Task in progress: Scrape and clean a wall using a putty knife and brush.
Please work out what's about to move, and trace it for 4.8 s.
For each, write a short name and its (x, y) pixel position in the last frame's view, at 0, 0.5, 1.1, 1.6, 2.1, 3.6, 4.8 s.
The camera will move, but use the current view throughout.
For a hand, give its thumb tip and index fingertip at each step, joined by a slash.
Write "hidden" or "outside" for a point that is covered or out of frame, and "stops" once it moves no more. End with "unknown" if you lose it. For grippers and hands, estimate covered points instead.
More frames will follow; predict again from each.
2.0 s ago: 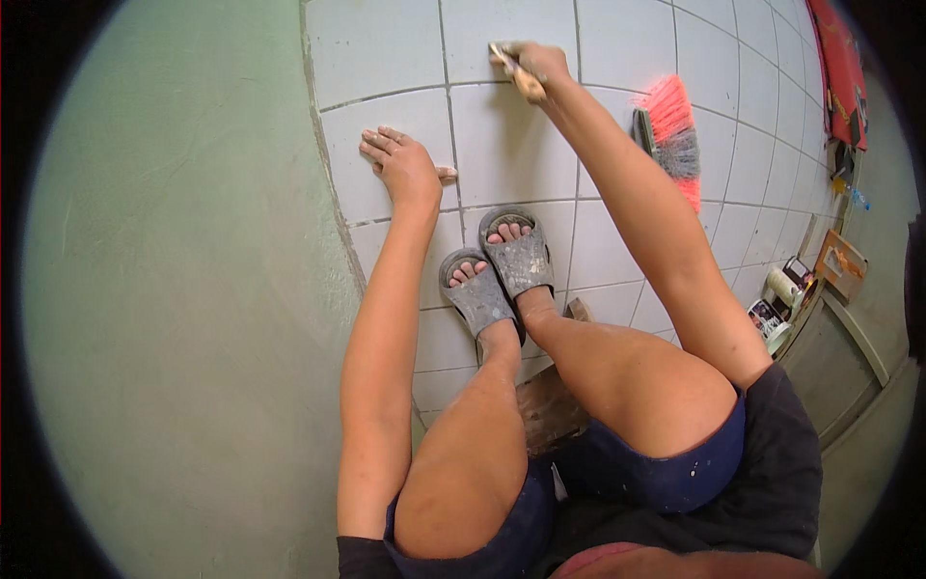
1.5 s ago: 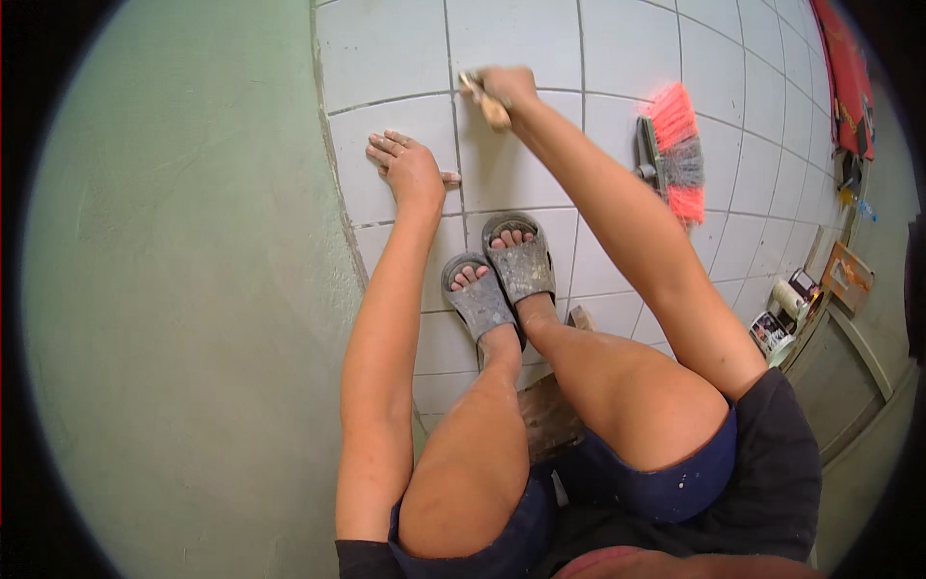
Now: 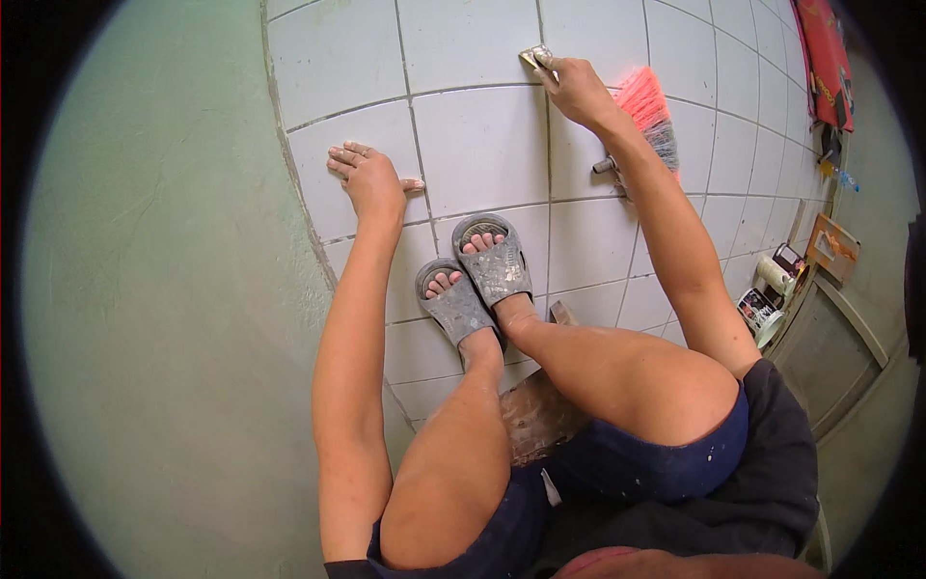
putty knife with wooden handle: (547, 69) (544, 65) (543, 65) (538, 54) (490, 1) (516, 15) (527, 6)
right hand: (538, 71)/(548, 71) (536, 67)/(543, 63) (538, 67)/(543, 62) (539, 63)/(545, 63) (507, 16)/(505, 20) (530, 14)/(530, 19) (534, 8)/(539, 11)

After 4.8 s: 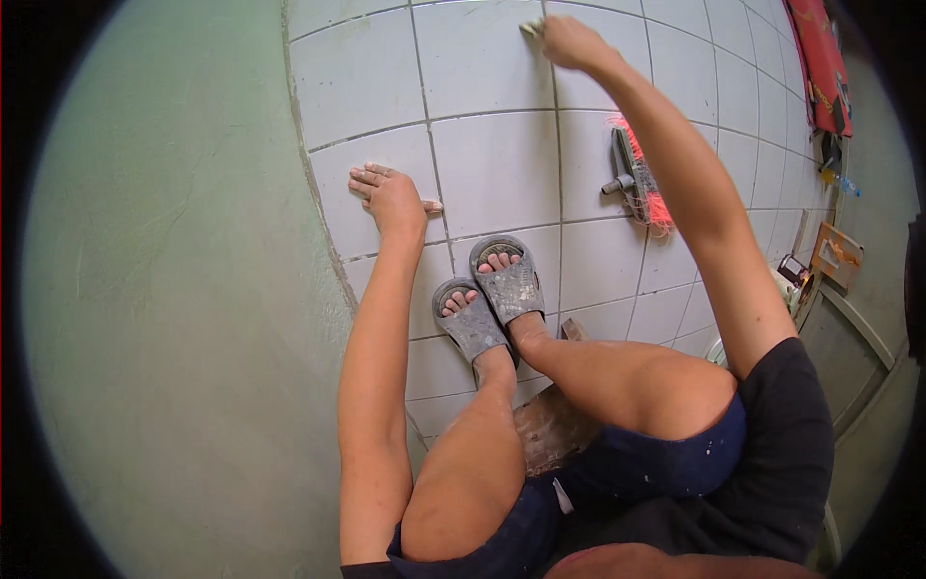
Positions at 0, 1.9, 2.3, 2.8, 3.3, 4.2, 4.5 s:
putty knife with wooden handle: (537, 32) hidden (473, 103) (460, 82) (488, 101) (547, 21) (562, 136)
left hand: (410, 196)/(364, 165) (432, 208)/(364, 164) (433, 205)/(365, 164) (423, 203)/(365, 164) (429, 204)/(366, 163) (421, 202)/(365, 164) (416, 198)/(365, 164)
right hand: (544, 34)/(548, 37) (436, 38)/(443, 38) (487, 113)/(484, 115) (473, 84)/(471, 85) (503, 111)/(501, 114) (543, 34)/(546, 38) (566, 149)/(559, 121)

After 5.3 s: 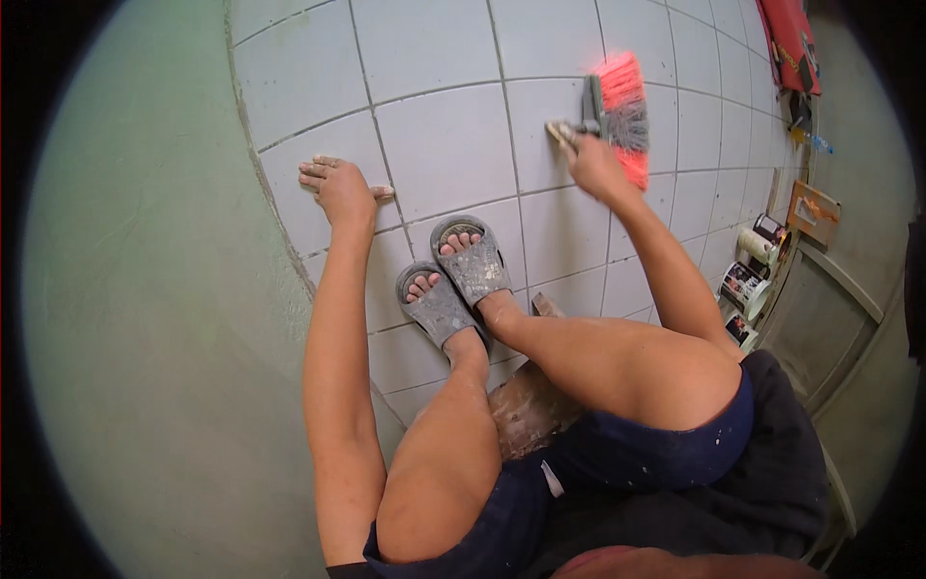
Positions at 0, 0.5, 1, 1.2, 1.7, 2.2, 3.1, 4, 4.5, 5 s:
putty knife with wooden handle: (564, 142) (538, 195) (478, 162) (472, 90) (425, 266) (347, 276) (339, 291) (380, 204) (354, 242) (385, 176)
pink and gray broom head: (618, 122) (618, 122) (618, 122) (618, 122) (618, 122) (605, 91) (384, 109) (516, 9) (625, 165) (690, 279)
left hand: (374, 191)/(311, 158) (380, 192)/(312, 157) (375, 188)/(315, 156) (377, 183)/(323, 158) (390, 251)/(425, 255) (360, 270)/(364, 282) (364, 288)/(355, 297) (383, 216)/(390, 229) (357, 250)/(373, 259) (395, 191)/(398, 212)
right hand: (565, 145)/(566, 135) (538, 199)/(536, 186) (489, 182)/(485, 170) (472, 104)/(475, 86) (481, 245)/(471, 217) (604, 134)/(610, 86) (430, 94)/(417, 78) (552, 42)/(554, 22) (603, 165)/(605, 168) (665, 257)/(670, 263)

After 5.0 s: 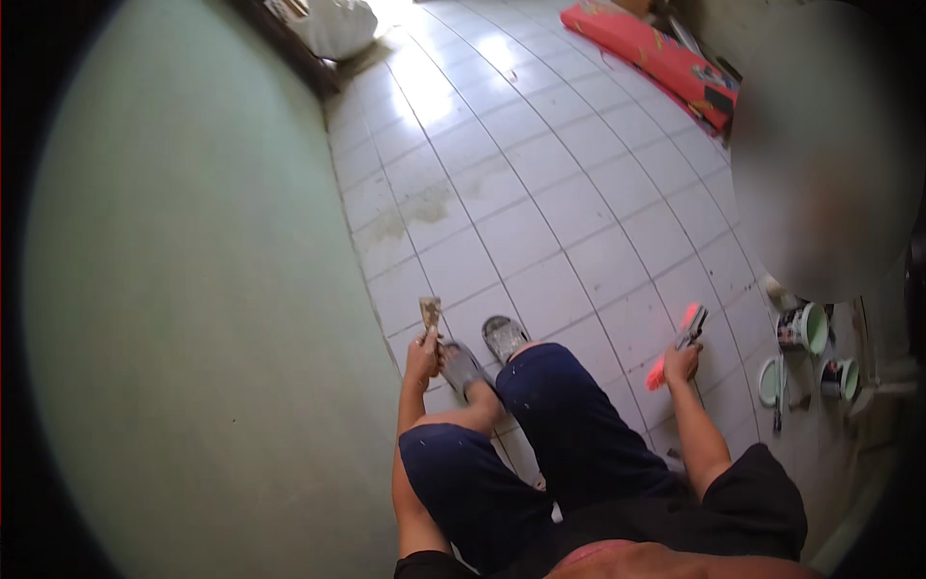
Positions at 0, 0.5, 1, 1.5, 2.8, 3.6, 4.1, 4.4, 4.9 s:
putty knife with wooden handle: (430, 323) (446, 312) (446, 313) (469, 310) (439, 328) (413, 325) (413, 306) (426, 293) (409, 276)
pink and gray broom head: (679, 345) (560, 277) (579, 234) (588, 237) (424, 315) (488, 233) (483, 245) stops
left hand: (433, 327)/(439, 340) (448, 315)/(454, 327) (445, 317)/(454, 329) (468, 314)/(475, 327) (435, 332)/(450, 343) (411, 325)/(425, 334) (412, 308)/(429, 316) (416, 302)/(413, 315) (441, 330)/(397, 317)
right hand: (676, 346)/(688, 350) (540, 283)/(547, 284) (580, 248)/(585, 251) (575, 242)/(579, 244) (438, 314)/(425, 312) (515, 250)/(498, 232) (419, 306)/(427, 317) (418, 288)/(423, 291) (417, 281)/(419, 282)

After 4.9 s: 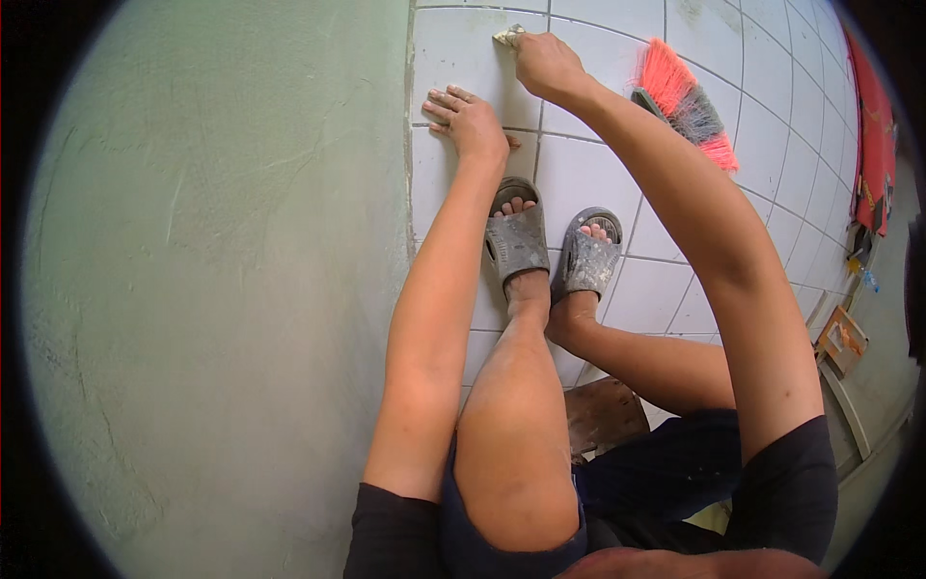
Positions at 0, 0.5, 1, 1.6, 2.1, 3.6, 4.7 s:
putty knife with wooden handle: (512, 39) (497, 24) (475, 36) (473, 28) (505, 33) hidden (447, 58)
left hand: (508, 141)/(443, 87) (509, 144)/(445, 87) (508, 145)/(447, 89) (509, 146)/(447, 91) (509, 144)/(446, 90) (520, 104)/(478, 84) (507, 164)/(443, 139)
right hand: (527, 57)/(523, 56) (510, 36)/(509, 40) (483, 38)/(483, 44) (485, 38)/(486, 45) (516, 43)/(518, 46) (436, 63)/(439, 64) (457, 82)/(457, 88)

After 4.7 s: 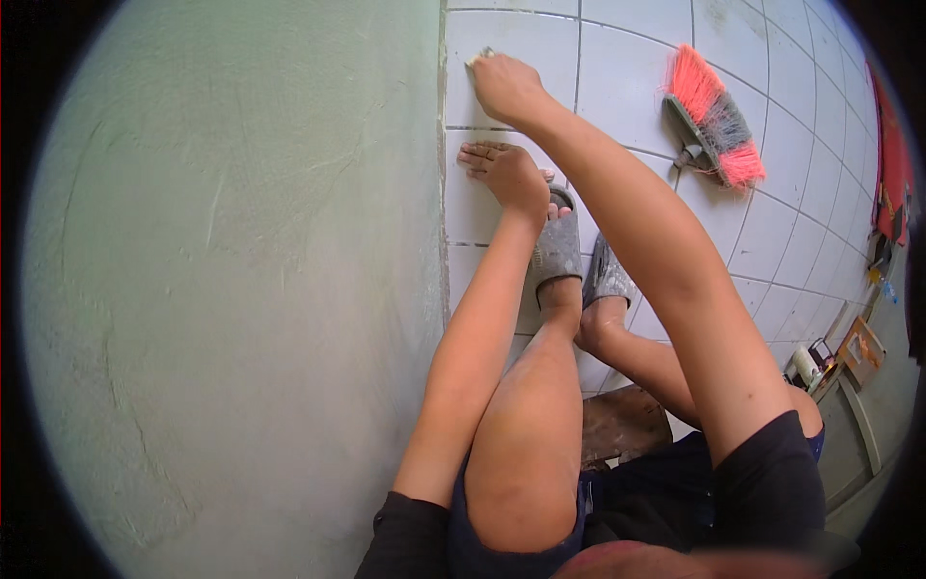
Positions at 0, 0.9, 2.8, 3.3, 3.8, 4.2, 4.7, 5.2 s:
putty knife with wooden handle: (479, 61) (481, 43) (530, 177) (523, 191) (494, 195) (484, 199) (505, 187) (503, 174)
pink and gray broom head: (713, 122) (713, 122) (710, 124) (706, 117) (592, 113) (513, 52) (538, 67) hidden
left hand: (539, 168)/(475, 143) (541, 168)/(474, 138) (531, 183)/(531, 198) (526, 199)/(529, 216) (499, 205)/(507, 224) (492, 208)/(499, 228) (504, 200)/(517, 219) (503, 185)/(518, 202)
right hand: (489, 86)/(489, 91) (497, 61)/(496, 63) (706, 187)/(699, 142) (701, 173)/(709, 135) (654, 142)/(640, 114) (541, 34)/(536, 19) (591, 62)/(569, 37) outside

